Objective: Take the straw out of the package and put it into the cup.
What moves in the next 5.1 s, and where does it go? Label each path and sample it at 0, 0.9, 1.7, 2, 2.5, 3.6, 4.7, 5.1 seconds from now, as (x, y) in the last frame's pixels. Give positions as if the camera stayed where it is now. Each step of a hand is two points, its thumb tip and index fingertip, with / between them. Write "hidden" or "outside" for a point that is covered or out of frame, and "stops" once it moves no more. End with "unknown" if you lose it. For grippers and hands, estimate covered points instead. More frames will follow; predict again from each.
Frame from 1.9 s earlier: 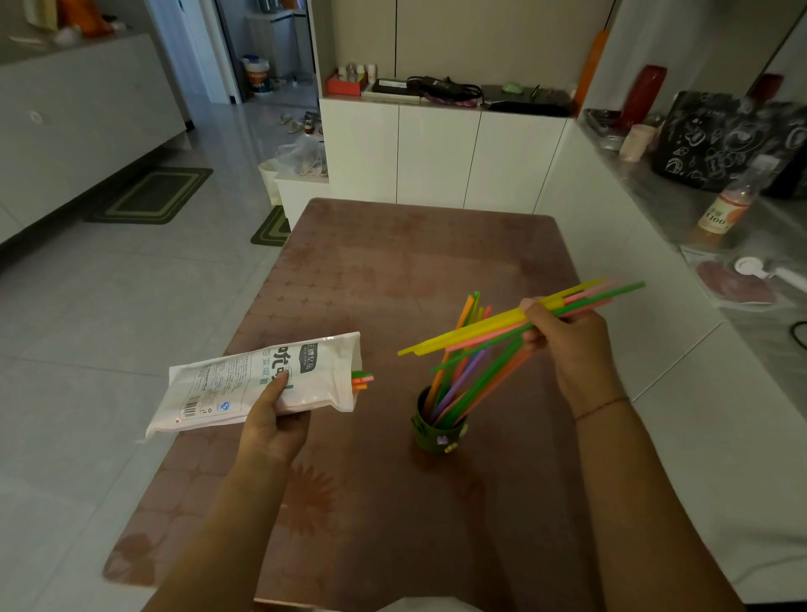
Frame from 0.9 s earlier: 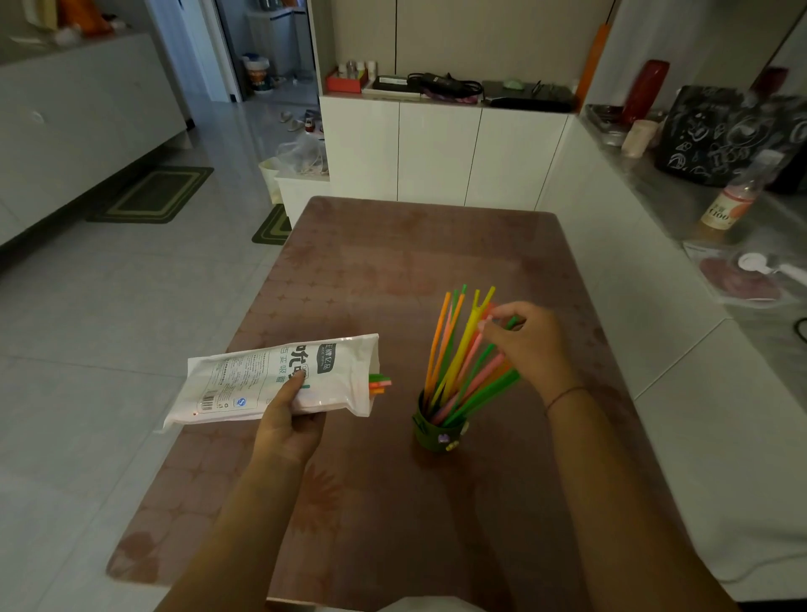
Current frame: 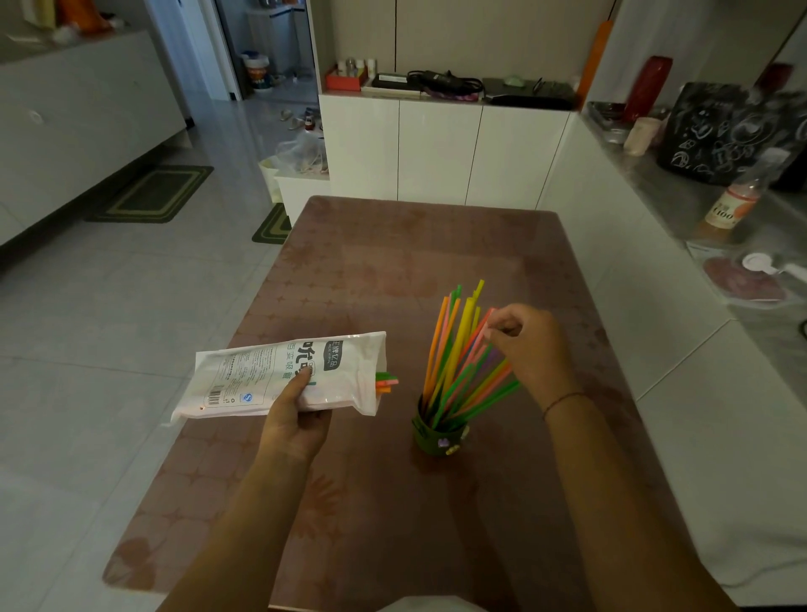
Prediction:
white plastic straw package: (285, 377) (265, 322) (284, 364) (293, 369) (299, 373) (265, 381) (283, 377) (276, 354)
bunch of orange, pink and green straws: (386, 382) (405, 369) (414, 348) (421, 348) (448, 344) (487, 354) (470, 365) (464, 384)
bunch of green, yellow and blue straws: hidden hidden hidden hidden hidden (373, 357) (392, 362) (395, 349)
left hand: (317, 368)/(304, 358) (320, 330)/(297, 307) (315, 355)/(299, 346) (321, 361)/(306, 353) (325, 363)/(313, 356) (297, 368)/(286, 365) (314, 367)/(300, 363) (310, 348)/(292, 337)
right hand: (487, 333)/(486, 326) (412, 347)/(397, 347) (444, 323)/(444, 335) (435, 333)/(430, 334) (437, 332)/(429, 329) (480, 335)/(496, 351) (490, 332)/(490, 327) (466, 296)/(453, 284)

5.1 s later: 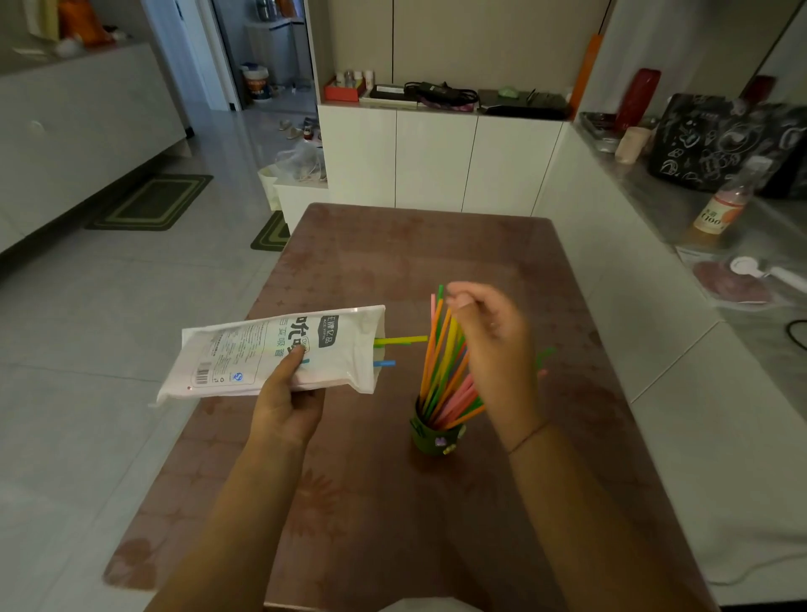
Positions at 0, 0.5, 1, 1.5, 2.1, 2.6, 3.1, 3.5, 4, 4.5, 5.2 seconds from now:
white plastic straw package: (277, 353) (252, 296) (254, 317) (268, 361) (274, 368) (267, 368) (272, 372) (279, 366) (282, 361) (278, 354) (257, 283)
bunch of green, yellow and blue straws: (393, 348) (405, 391) (404, 388) (413, 345) (468, 327) (513, 321) (478, 349) (472, 357) (462, 359) (460, 357) hidden
left hand: (311, 347)/(293, 337) (326, 328)/(302, 301) (312, 331)/(288, 309) (298, 353)/(286, 342) (304, 361)/(290, 351) (299, 359)/(285, 353) (302, 364)/(288, 354) (306, 358)/(292, 348) (310, 356)/(296, 345) (305, 347)/(290, 337) (321, 319)/(302, 294)
right hand: (461, 294)/(448, 283) (407, 356)/(392, 354) (398, 359)/(387, 367) (433, 328)/(429, 327) (471, 314)/(467, 325) (509, 307)/(510, 321) (477, 332)/(492, 335) (481, 314)/(475, 314) (470, 329)/(467, 327) (474, 290)/(474, 279) (410, 335)/(380, 345)

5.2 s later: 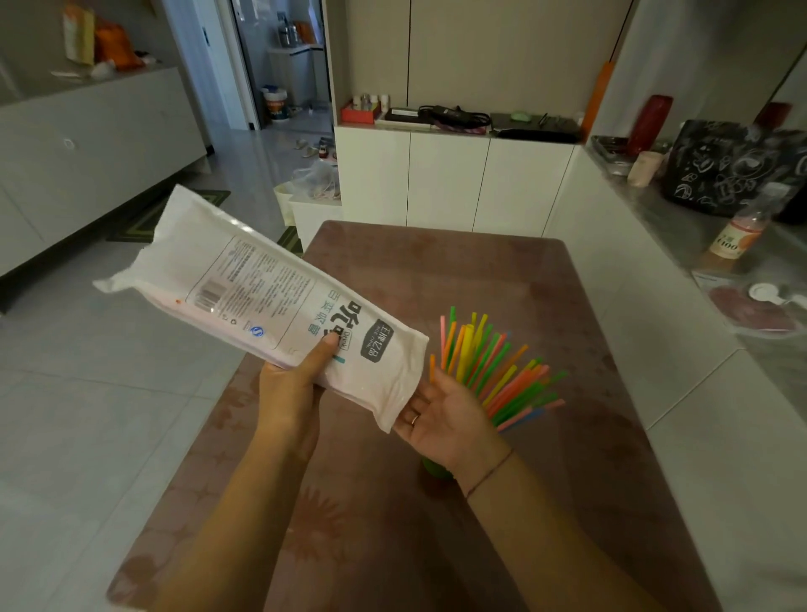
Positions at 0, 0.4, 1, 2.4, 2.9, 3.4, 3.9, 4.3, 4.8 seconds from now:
white plastic straw package: (275, 303) (295, 317) (279, 353) (265, 388) (271, 384) (286, 383) (297, 376) (284, 324) (285, 224)
bunch of pink and orange straws: hidden hidden (404, 405) (533, 354) (494, 399) (487, 400) (522, 376) stops
bunch of green and pink straws: hidden hidden hidden (376, 389) (385, 392) (396, 395) (403, 389) (416, 355) (427, 350)
left hand: (336, 339)/(318, 314) (345, 350)/(333, 326) (310, 353)/(298, 341) (297, 376)/(288, 378) (306, 375)/(296, 373) (318, 376)/(308, 373) (325, 368)/(314, 363) (314, 318)/(303, 309) (374, 284)/(356, 261)
right hand: (423, 357)/(394, 366) (417, 366)/(406, 375) (408, 382)/(403, 380) (540, 326)/(533, 328) (503, 351)/(503, 341) (496, 362)/(497, 357) (510, 353)/(509, 347) (441, 327)/(430, 315) (428, 339)/(407, 338)

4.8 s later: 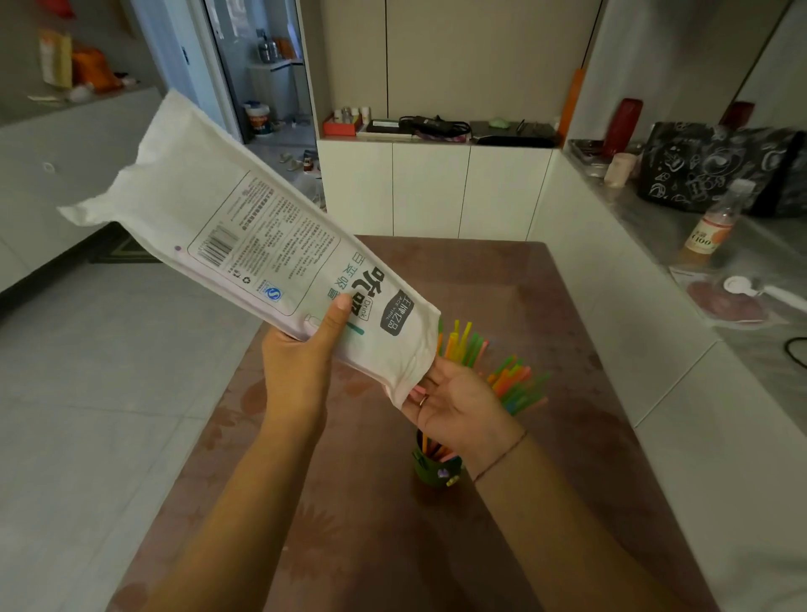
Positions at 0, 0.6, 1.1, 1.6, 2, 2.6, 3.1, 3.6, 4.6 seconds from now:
white plastic straw package: (262, 246) (260, 288) (262, 321) (291, 344) (263, 365) (267, 386) (269, 388) (276, 384) (285, 303)
bunch of green and pink straws: (411, 360) (425, 353) (429, 343) (460, 340) (487, 334) (507, 357) (480, 397) (473, 400) hidden
left hand: (353, 300)/(335, 277) (298, 299)/(289, 289) (302, 325)/(291, 315) (332, 347)/(319, 339) (303, 365)/(291, 361) (305, 383)/(294, 381) (307, 385)/(296, 381) (315, 383)/(303, 379) (343, 325)/(330, 306)
right hand: (412, 349)/(391, 349) (422, 326)/(404, 327) (450, 337)/(447, 331) (426, 335)/(412, 330) (490, 318)/(484, 328) (504, 332)/(511, 355) (490, 349)/(489, 341) (477, 356)/(476, 346) (434, 343)/(410, 339)

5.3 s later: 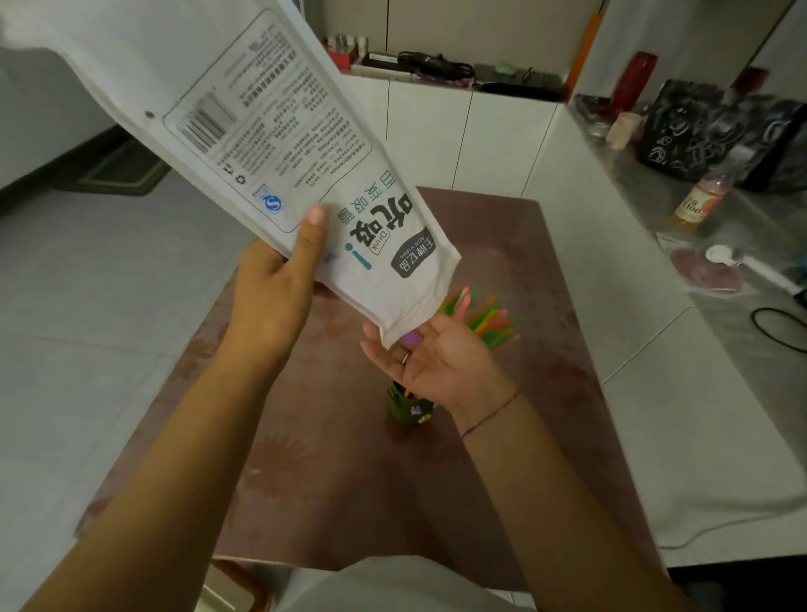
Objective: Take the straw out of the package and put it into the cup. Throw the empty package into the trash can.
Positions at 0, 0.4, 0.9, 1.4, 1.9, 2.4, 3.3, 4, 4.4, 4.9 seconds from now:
white plastic straw package: (271, 145) (221, 180) (277, 293) (292, 321) (331, 330) (320, 336) (348, 371) (377, 273) (354, 308) (351, 319)
purple straws: (411, 338) (412, 322) (449, 298) (500, 306) (438, 350) (431, 365) stops
left hand: (317, 204)/(339, 191) (235, 213)/(281, 219) (307, 295)/(298, 292) (304, 328)/(301, 328) (316, 349)/(323, 347) (316, 351)/(333, 348) (328, 393)/(325, 391) (342, 294)/(351, 275) (328, 301)/(340, 308) (315, 332)/(324, 314)
right hand: (408, 300)/(381, 299) (403, 304)/(392, 306) (459, 291)/(451, 290) (517, 279)/(514, 284) (461, 303)/(458, 297) (383, 308)/(372, 299) (430, 312)/(394, 291) (406, 260)/(399, 246) (386, 303)/(375, 293) (395, 303)/(374, 296)

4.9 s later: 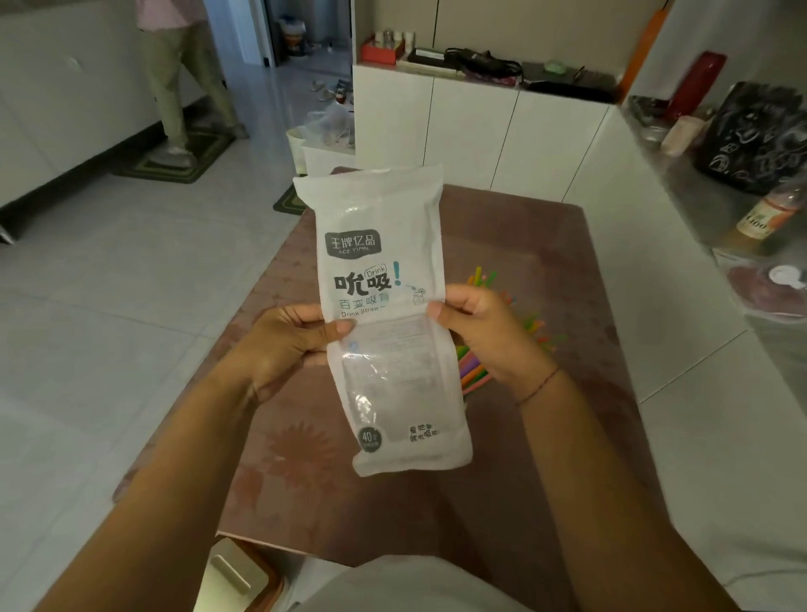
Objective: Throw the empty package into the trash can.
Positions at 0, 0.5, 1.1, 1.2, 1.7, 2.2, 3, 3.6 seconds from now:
white plastic straw package: (385, 318) (377, 365) (337, 358) (318, 367) (278, 456) outside (236, 556) (228, 562)
cream trash can swing lid: (231, 577) (231, 577) (231, 577) (231, 577) (231, 577) (231, 577) (231, 577) (228, 597)
left hand: (348, 329)/(358, 312) (349, 350)/(369, 352) (317, 384)/(319, 372) (301, 393)/(302, 380) (182, 553)/(200, 548) outside outside outside
right hand: (430, 305)/(409, 297) (437, 287)/(400, 283) (358, 342)/(355, 335) (349, 362)/(344, 354) (304, 446)/(297, 440) (191, 599)/(181, 604) (251, 553)/(252, 556) (238, 564)/(244, 565)

